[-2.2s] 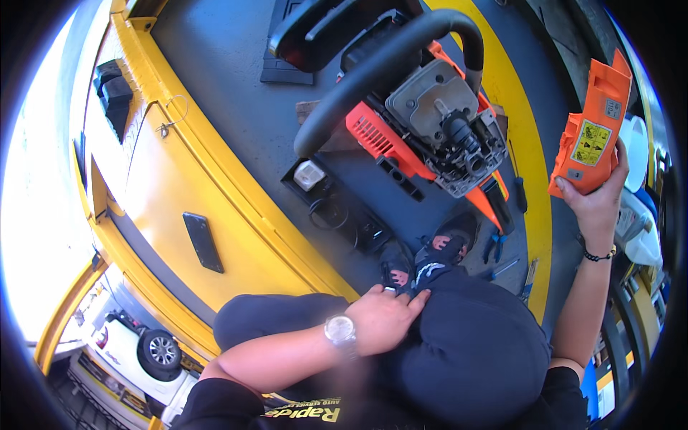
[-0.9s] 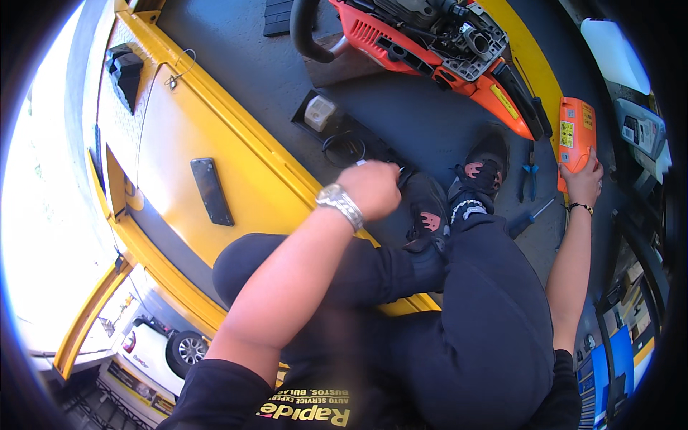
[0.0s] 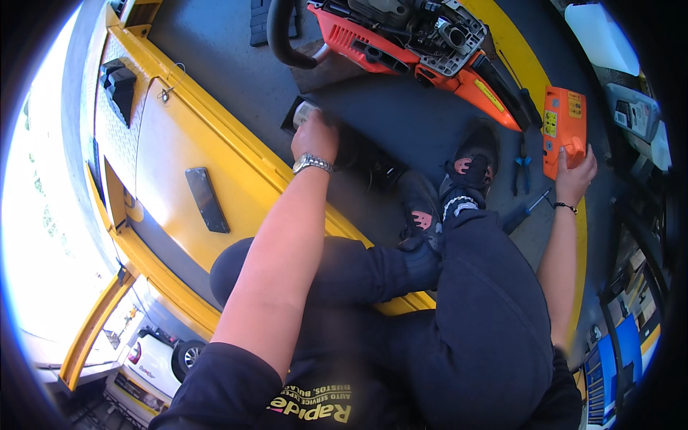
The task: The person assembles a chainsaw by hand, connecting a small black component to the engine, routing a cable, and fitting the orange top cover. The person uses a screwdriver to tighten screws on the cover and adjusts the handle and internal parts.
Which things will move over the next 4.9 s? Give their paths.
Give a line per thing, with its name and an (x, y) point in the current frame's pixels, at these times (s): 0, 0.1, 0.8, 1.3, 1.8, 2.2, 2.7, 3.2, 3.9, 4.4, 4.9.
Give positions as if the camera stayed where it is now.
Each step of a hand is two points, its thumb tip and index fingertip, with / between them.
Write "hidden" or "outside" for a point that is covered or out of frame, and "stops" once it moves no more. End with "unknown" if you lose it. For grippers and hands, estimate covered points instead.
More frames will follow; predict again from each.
small black rubber component: hidden hidden (423, 176) (409, 153) (393, 126) (374, 106) (363, 96) (391, 128) (447, 212) (432, 190) (399, 132)
long screwdriver with black and blue handle: (526, 99) (526, 99) (526, 99) (526, 99) (560, 99) (494, 173) (497, 179) (475, 179) (472, 166) (473, 175) (455, 166)
left hand: (331, 124)/(319, 122) (328, 125)/(315, 119) (422, 193)/(434, 164) (409, 169)/(411, 132) (379, 131)/(391, 97) (357, 115)/(363, 82) (369, 130)/(368, 91) (402, 164)/(359, 76) (433, 220)/(447, 179) (433, 200)/(442, 161) (428, 155)/(418, 117)
right hand: (563, 148)/(590, 145) (566, 146)/(592, 144) (528, 231)/(534, 229) (539, 138)/(548, 127) (550, 118)/(557, 116) (513, 207)/(520, 167) (524, 213)/(520, 186) (478, 209)/(479, 176) (464, 181)/(459, 152) (464, 190)/(467, 161) (458, 193)/(457, 163)

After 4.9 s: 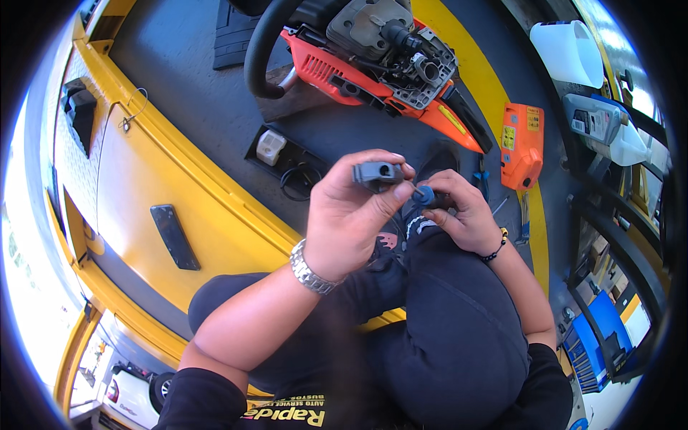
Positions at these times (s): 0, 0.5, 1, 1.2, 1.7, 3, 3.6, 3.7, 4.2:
small black rubber component: (377, 174) (298, 119) (355, 138) (358, 139) (367, 142) (370, 121) (373, 140) (371, 134) (375, 129)
long screwdriver with black and blue handle: (424, 195) (488, 181) (506, 113) (503, 111) (486, 104) stops
left hand: (405, 195)/(396, 159) (321, 136)/(324, 101) (356, 153)/(358, 128) (351, 150)/(353, 126) (365, 158)/(375, 122) (365, 138)/(378, 136) (368, 163)/(351, 153) (363, 158)/(346, 152) (360, 151)/(352, 130)
right hand: (425, 218)/(424, 190) (481, 197)/(490, 183) (502, 116)/(507, 110) (432, 110)/(444, 84) (397, 88)/(398, 70) (405, 81)/(399, 61) (409, 80)/(402, 61) (409, 82)/(403, 60) (388, 80)/(413, 21)

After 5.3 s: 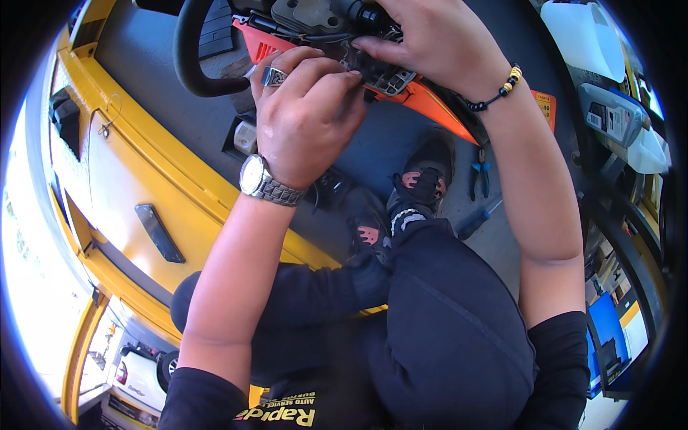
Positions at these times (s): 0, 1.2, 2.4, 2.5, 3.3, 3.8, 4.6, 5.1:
small black rubber component: (353, 71) (316, 62) (351, 69) (361, 69) (366, 59) (362, 54) (361, 67) (359, 72)
left hand: (349, 91)/(354, 79) (293, 86)/(285, 65) (342, 86)/(343, 67) (348, 86)/(350, 69) (358, 73)/(346, 61) (380, 68)/(362, 38) (354, 74)/(351, 72) (345, 78)/(342, 85)
right hand: (368, 41)/(383, 9) (368, 38)/(381, 3) (370, 37)/outside (370, 38)/outside (376, 40)/outside (380, 38)/(400, 6) (386, 72)/(374, 54) (379, 86)/(384, 61)

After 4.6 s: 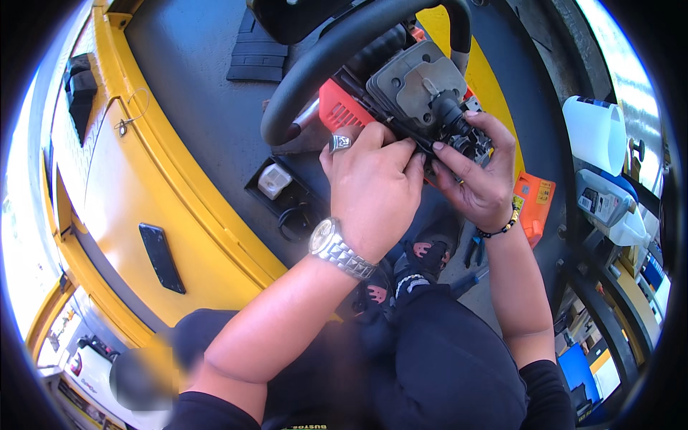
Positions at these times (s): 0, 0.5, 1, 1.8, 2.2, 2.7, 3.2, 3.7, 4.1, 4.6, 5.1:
orange chainsaw top cover: (533, 206) (533, 206) (533, 206) (533, 206) (533, 206) (533, 206) (533, 206) (533, 206) (533, 226) (532, 222) (528, 215)
small black rubber component: (424, 156) (420, 159) (421, 156) (414, 159) (417, 156) (420, 153) (423, 149) (408, 143) (428, 156) stops
left hand: (415, 160)/(411, 156) (408, 162)/(399, 165) (414, 163)/(408, 158) (388, 189)/(381, 150) (402, 190)/(393, 167) (410, 186)/(405, 157) (408, 163)/(398, 152) (396, 145)/(379, 129) (397, 161)/(399, 128) (394, 170)/(410, 143) (399, 174)/(410, 159)
right hand: (439, 162)/(438, 148) (429, 173)/(443, 155) (423, 168)/(435, 142) (438, 177)/(468, 133) (420, 165)/(482, 88) (440, 182)/(514, 112) (510, 240)/(533, 222) (515, 237)/(546, 228) (505, 225)/(541, 214) (508, 230)/(541, 222) (509, 232)/(541, 221)

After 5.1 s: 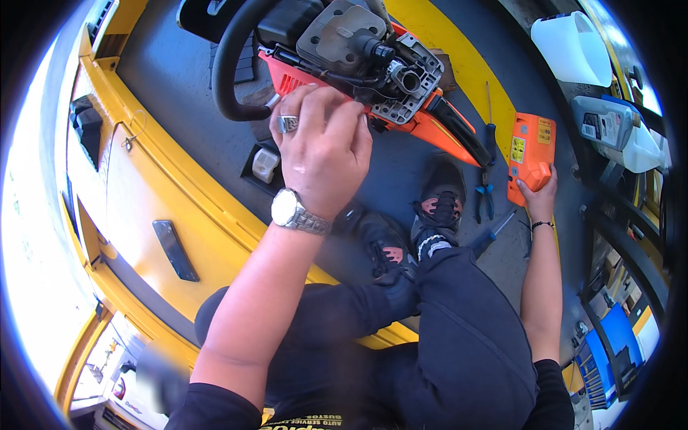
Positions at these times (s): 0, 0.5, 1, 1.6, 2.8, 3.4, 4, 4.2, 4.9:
orange chainsaw top cover: (532, 155) (533, 156) (478, 123) stops
left hand: (354, 121)/(359, 104) (355, 102)/(354, 77) (357, 104)/(342, 96) (363, 109)/(356, 75) (358, 110)/(355, 87) (352, 102)/(356, 86) (348, 100)/(355, 87) (349, 100)/(356, 88) (347, 100)/(357, 82)
right hand: (520, 181)/(551, 163) (524, 181)/(555, 163) (433, 136)/(430, 108) (400, 110)/(398, 86) (388, 106)/(389, 84) (379, 100)/(376, 86) (399, 108)/(375, 82) (401, 115)/(377, 84) (389, 136)/(375, 93)

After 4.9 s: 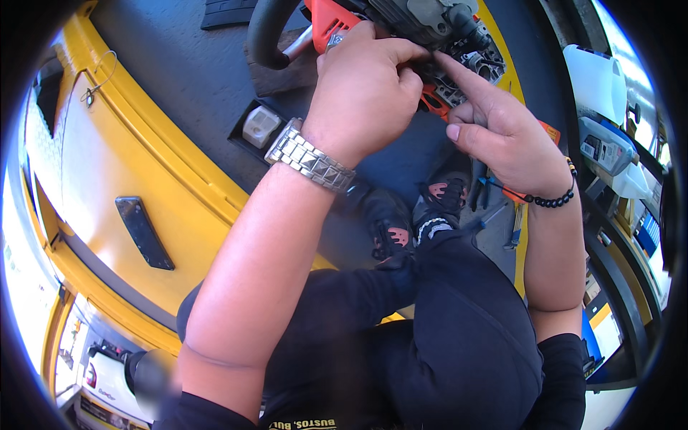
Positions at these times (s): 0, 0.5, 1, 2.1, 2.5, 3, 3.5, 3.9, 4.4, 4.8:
orange chainsaw top cover: (549, 138) (549, 138) (549, 138) (549, 138) (549, 138) (549, 138) (549, 138) (549, 138) (583, 216) (580, 222)
left hand: (405, 69)/(414, 51) (410, 72)/(415, 49) (406, 71)/(414, 52) (414, 68)/(402, 44) (403, 78)/(388, 58) (418, 78)/(407, 65) (408, 69)/(395, 61) (433, 82)/(424, 73) (394, 136)/(387, 99) (467, 260)/(479, 145)
right hand: (453, 124)/(435, 69) (469, 94)/(453, 62) (453, 97)/(433, 64) (450, 83)/(453, 59) (449, 86)/(459, 71) (479, 113)/(487, 105) (530, 194)/(532, 192) (513, 196)/(541, 194) (506, 174)/(549, 174) (537, 278)/(560, 188)

